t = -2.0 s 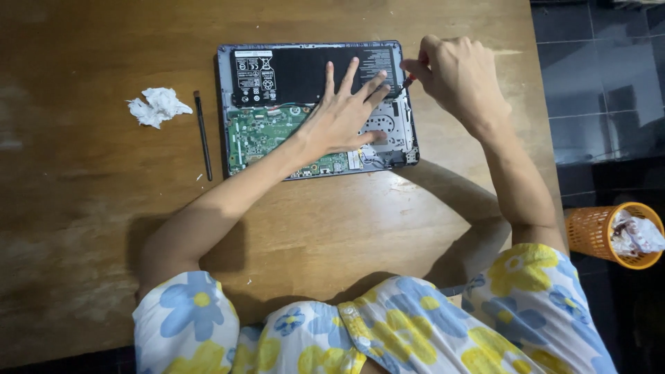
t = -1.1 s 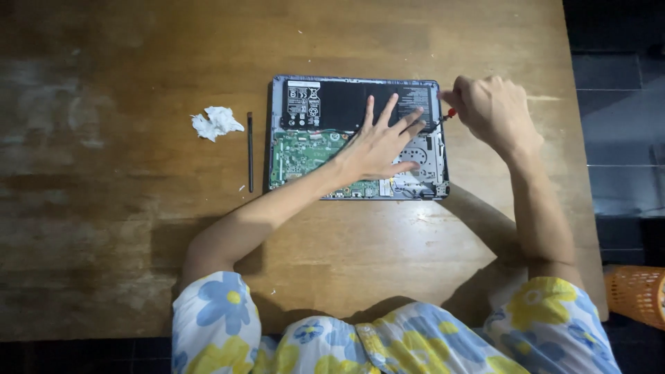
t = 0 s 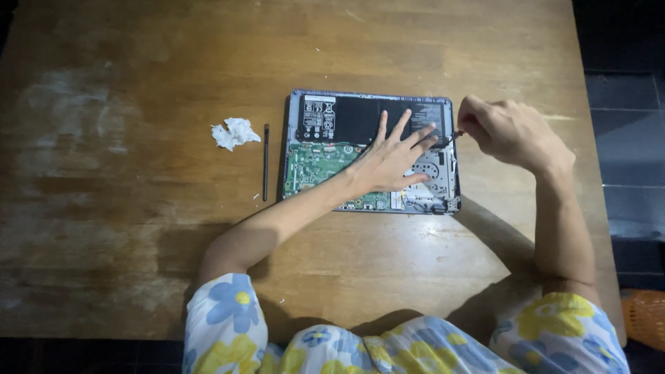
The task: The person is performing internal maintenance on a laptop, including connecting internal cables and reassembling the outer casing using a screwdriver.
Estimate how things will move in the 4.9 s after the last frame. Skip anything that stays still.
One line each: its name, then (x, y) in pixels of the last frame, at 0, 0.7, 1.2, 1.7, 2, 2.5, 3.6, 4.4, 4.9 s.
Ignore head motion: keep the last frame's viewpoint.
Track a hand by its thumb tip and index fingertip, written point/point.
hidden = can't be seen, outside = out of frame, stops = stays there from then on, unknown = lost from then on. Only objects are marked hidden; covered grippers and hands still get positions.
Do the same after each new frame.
right hand: (464, 122)/(465, 122) (458, 133)/(464, 130) (457, 129)/(458, 129) (458, 124)/(463, 128) (463, 127)/(462, 125) (463, 122)/(457, 125) (463, 129)/(475, 126) (467, 130)/(475, 129) (474, 131)/(485, 127)

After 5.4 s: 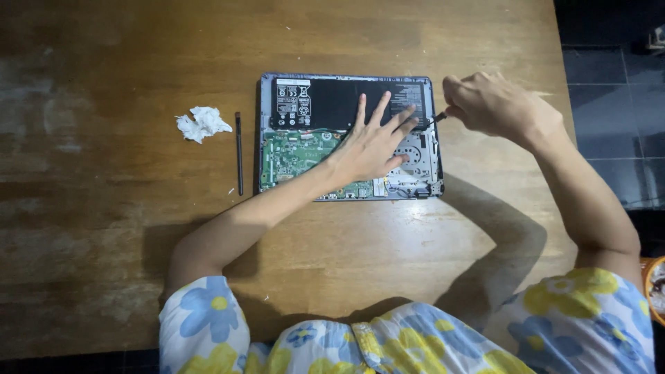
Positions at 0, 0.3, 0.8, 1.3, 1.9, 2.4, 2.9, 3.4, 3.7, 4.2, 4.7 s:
left hand: (407, 158)/(417, 119) (408, 159)/(418, 120) (409, 160)/(420, 114) (410, 159)/(418, 114) (410, 159)/(418, 115) (411, 159)/(422, 113) (411, 157)/(418, 115) (413, 159)/(429, 120) (410, 158)/(428, 125) (414, 142)/(421, 119) (405, 125)/(425, 114)
right hand: (449, 111)/(457, 103) (453, 113)/(461, 108) (448, 110)/(462, 100) (445, 114)/(470, 109) (444, 119)/(455, 102) (449, 110)/(459, 115) (442, 110)/(450, 107) (447, 109)/(459, 99) (452, 107)/(468, 100) (451, 108)/(457, 100) (451, 115)/(456, 102)

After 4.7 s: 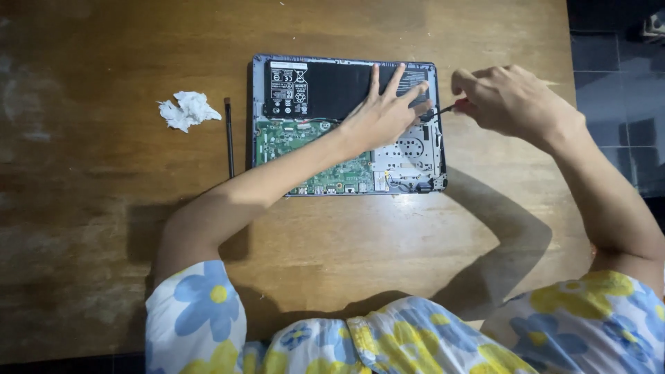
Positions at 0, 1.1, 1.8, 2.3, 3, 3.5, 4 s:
left hand: (407, 115)/(428, 104) (415, 118)/(431, 100) (416, 116)/(438, 91) (415, 122)/(427, 108) (415, 122)/(430, 103) (409, 107)/(425, 88) (311, 99)/(320, 85)
right hand: (457, 106)/(463, 92) (454, 101)/(482, 104) (459, 100)/(468, 104) (458, 104)/(470, 103) (452, 107)/(472, 102) (464, 106)/(464, 101) (460, 95)/(466, 91)

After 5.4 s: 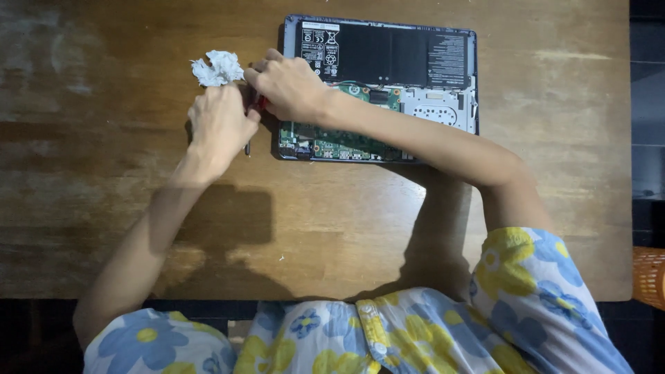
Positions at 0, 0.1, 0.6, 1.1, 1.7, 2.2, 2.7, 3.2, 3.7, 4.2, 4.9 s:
red-handled screwdriver: (261, 102) (260, 101) (263, 99) (231, 60) stops
thin black brush: (247, 110) (245, 110) (237, 79) (347, 42) (284, 74) (267, 73) (270, 72) (276, 62) (284, 44) (298, 24) (307, 23)
left hand: (250, 113)/(233, 106) (249, 112)/(228, 113) (258, 87)/(252, 94) (249, 19)/(277, 44) (285, 44)/(288, 26) (280, 97)/(290, 28) (237, 67)/(259, 26) (280, 38)/(285, 11) (288, 44)/(280, 13) (276, 44)/(287, 2) (289, 46)/(289, 18)
right hand: (264, 93)/(260, 81) (262, 97)/(263, 85) (261, 91)/(262, 90) (336, 44)/(328, 52) (275, 96)/(288, 100) (272, 89)/(279, 100) (273, 89)/(277, 98) (273, 82)/(282, 92) (283, 59)/(283, 60) (291, 44)/(302, 53) (295, 39)/(304, 45)

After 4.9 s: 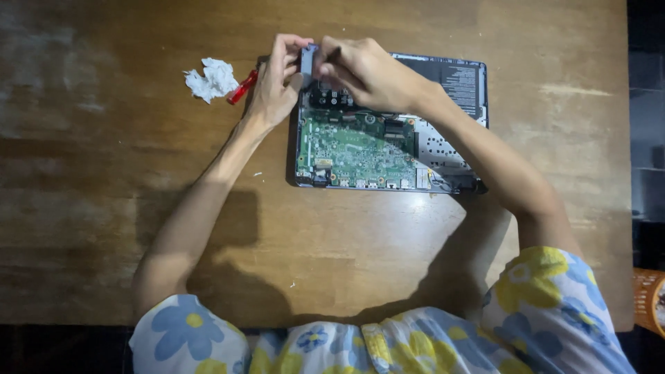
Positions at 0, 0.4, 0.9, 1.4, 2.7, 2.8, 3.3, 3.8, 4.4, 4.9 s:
thin black brush: (331, 57) (327, 52) (323, 37) (333, 28) (341, 36) (341, 35) (335, 29) (329, 43) (330, 35) (304, 43)
left hand: (304, 73)/(306, 47) (309, 63)/(303, 42) (297, 66)/(300, 41) (292, 71)/(302, 41) (294, 73)/(307, 40) (297, 71)/(307, 40) (295, 69)/(303, 41) (294, 74)/(294, 32) (289, 77)/(297, 35) (293, 70)/(298, 37)
right hand: (319, 72)/(327, 77) (316, 67)/(324, 77) (313, 48)/(318, 55) (326, 36)/(322, 48) (329, 44)/(327, 47) (333, 40)/(327, 44) (329, 33)/(327, 37) (320, 49)/(322, 47) (327, 37)/(327, 34) (304, 42)/(312, 56)

